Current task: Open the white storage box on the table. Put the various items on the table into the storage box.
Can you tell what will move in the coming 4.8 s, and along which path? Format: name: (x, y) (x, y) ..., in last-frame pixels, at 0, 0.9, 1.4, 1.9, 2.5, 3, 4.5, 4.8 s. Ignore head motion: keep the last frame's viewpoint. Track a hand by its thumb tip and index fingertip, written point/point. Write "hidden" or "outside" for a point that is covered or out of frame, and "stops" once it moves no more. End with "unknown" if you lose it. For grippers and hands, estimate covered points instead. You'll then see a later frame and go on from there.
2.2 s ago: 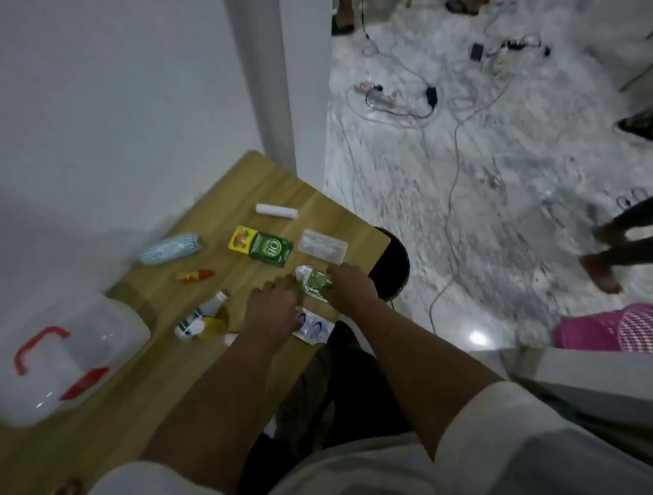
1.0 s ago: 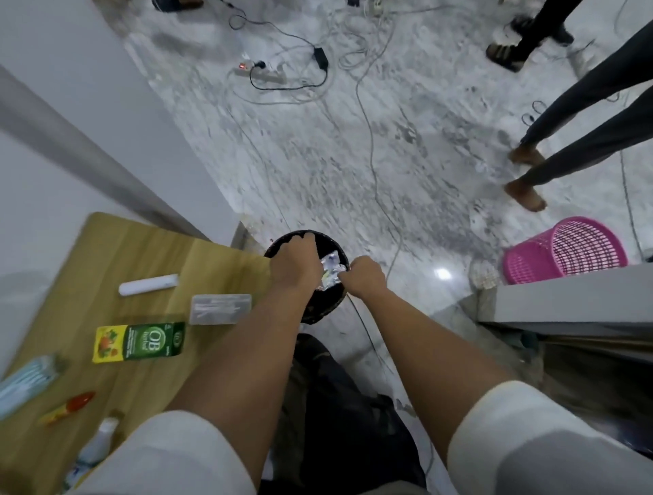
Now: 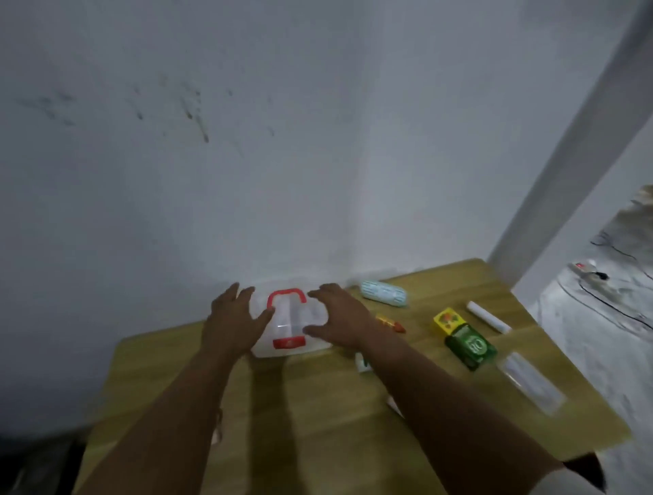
white storage box with clear lid and red handle: (289, 319) (293, 356) (296, 352) (300, 363) (303, 352) (307, 363) stops
green and yellow medicine carton: (465, 339) (465, 339) (465, 339) (465, 339) (465, 339) (465, 339) (322, 412) (328, 426)
left hand: (272, 306)/(250, 288) (265, 433)/(250, 365) (292, 416)/(252, 358) (297, 421)/(245, 367) (302, 418)/(257, 372) (310, 428)/(265, 379) (303, 421)/(258, 365) (305, 429)/(265, 369)
right hand: (303, 330)/(310, 291) (306, 421)/(295, 374) (315, 416)/(304, 367) (305, 363)/(298, 346) (301, 281)/(330, 252) (418, 311)/(423, 308) (312, 379)/(317, 371) (324, 365)/(332, 352)

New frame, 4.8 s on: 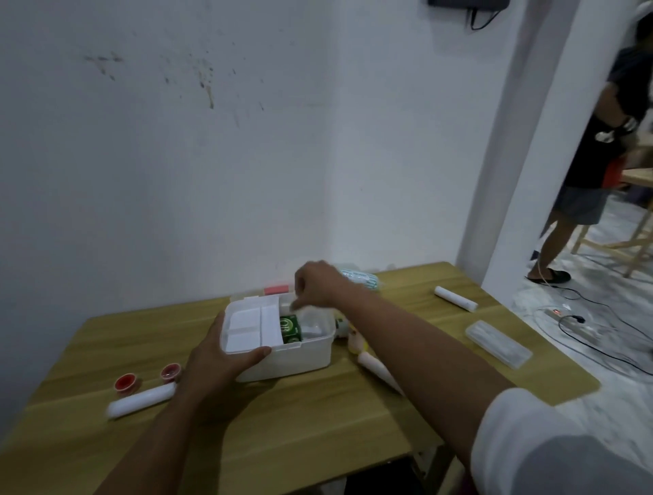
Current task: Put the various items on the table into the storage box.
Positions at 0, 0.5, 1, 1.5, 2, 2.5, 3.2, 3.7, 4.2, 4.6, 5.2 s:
clear flat plastic case: (498, 343) (492, 343) (349, 275) (319, 300) (290, 324) stops
light blue wrapped roll: (360, 279) (360, 279) (360, 279) (360, 279) (360, 279) (357, 281) (295, 335) hidden hidden hidden hidden
yellow bottle with white cap: (356, 340) (356, 340) (356, 340) (356, 340) (356, 340) (356, 340) (356, 340) (356, 340) (361, 332) (323, 291) (309, 311)
right hand: (293, 309)/(302, 299) (493, 353)/(496, 339) (365, 296)/(365, 265) (285, 333)/(286, 318) (349, 259)/(344, 252) (376, 283)/(374, 276) (309, 336)/(305, 321) (317, 288)/(317, 286) (359, 319)/(360, 308) (322, 269)/(320, 259) (341, 287)/(337, 282)

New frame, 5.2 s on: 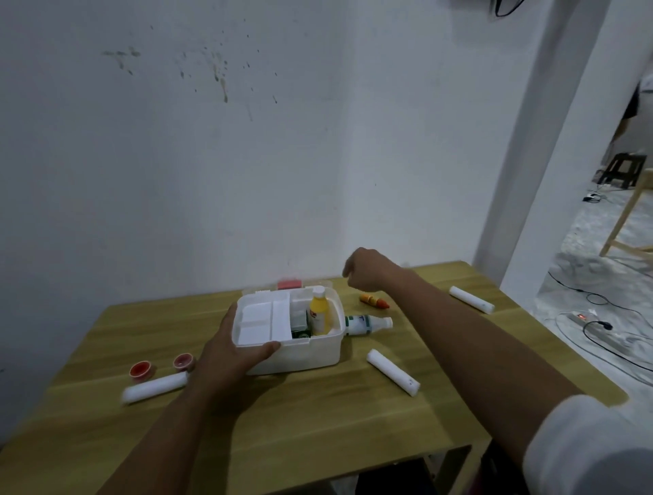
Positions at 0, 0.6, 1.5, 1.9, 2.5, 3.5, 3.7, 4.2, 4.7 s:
white bottle with green label: (367, 325) (375, 292) (328, 312) stops
white bandage roll: (471, 299) hidden hidden (458, 294) (416, 346) (334, 301) (336, 309) (336, 321) (336, 321)
white bandage roll: (393, 371) (393, 371) (393, 371) (393, 371) (393, 371) (327, 306) (329, 313) (325, 326) (325, 326)
right hand: (352, 284)/(348, 278) (379, 277)/(377, 266) (353, 261)/(355, 260) (463, 310)/(454, 293) (403, 346)/(409, 333) (317, 293)/(324, 272) (319, 313)/(328, 291) (357, 279)/(353, 271) (383, 306)/(378, 306)

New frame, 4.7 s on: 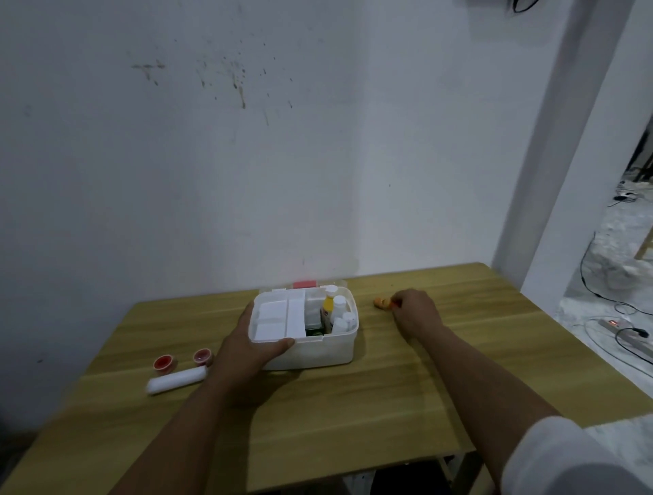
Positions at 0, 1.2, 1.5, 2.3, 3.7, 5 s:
small orange bottle with red cap: (386, 303) (324, 325) stops
small pinkish red tape roll: (203, 356) (203, 356) (203, 356) (213, 357) hidden (275, 328)
left hand: (293, 343)/(263, 299) (294, 343)/(262, 299) (275, 341)/(240, 302) (214, 349)/(207, 354) (282, 332)/(272, 324) (272, 324)/(265, 329)
right hand: (396, 307)/(391, 307) (313, 299)/(311, 290) (327, 330)/(345, 280) (329, 345)/(338, 289) (331, 343)/(347, 289) (332, 344)/(336, 298)

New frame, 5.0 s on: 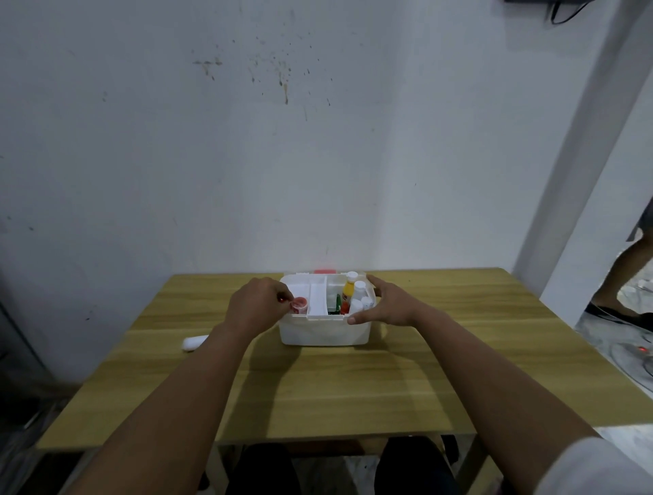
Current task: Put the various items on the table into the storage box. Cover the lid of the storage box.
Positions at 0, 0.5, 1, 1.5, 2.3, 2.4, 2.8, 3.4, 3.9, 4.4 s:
white storage box with clear lid and red handle: (326, 308) (325, 309) (325, 309) (329, 309) (326, 315) (327, 315) (325, 308) (325, 312) (326, 313) (328, 288)
white bandage roll: (196, 343) (196, 343) (222, 318) (321, 293) (316, 305) (316, 305) (316, 305) hidden hidden hidden
left hand: (297, 299)/(291, 303) (257, 296)/(261, 278) (220, 332)/(214, 334) (328, 291)/(311, 284) (287, 257)/(284, 281) (288, 254)/(286, 280) (284, 224)/(285, 240) (297, 280)/(297, 283) (320, 320)/(297, 282) (318, 304)/(301, 262)
right hand: (350, 323)/(356, 284) (349, 323)/(355, 285) (349, 323)/(354, 285) (352, 322)/(366, 280) (360, 263)/(360, 283) (359, 270)/(357, 282) (357, 223)/(358, 236) (348, 285)/(346, 279) (331, 327)/(350, 283) (340, 306)/(349, 262)

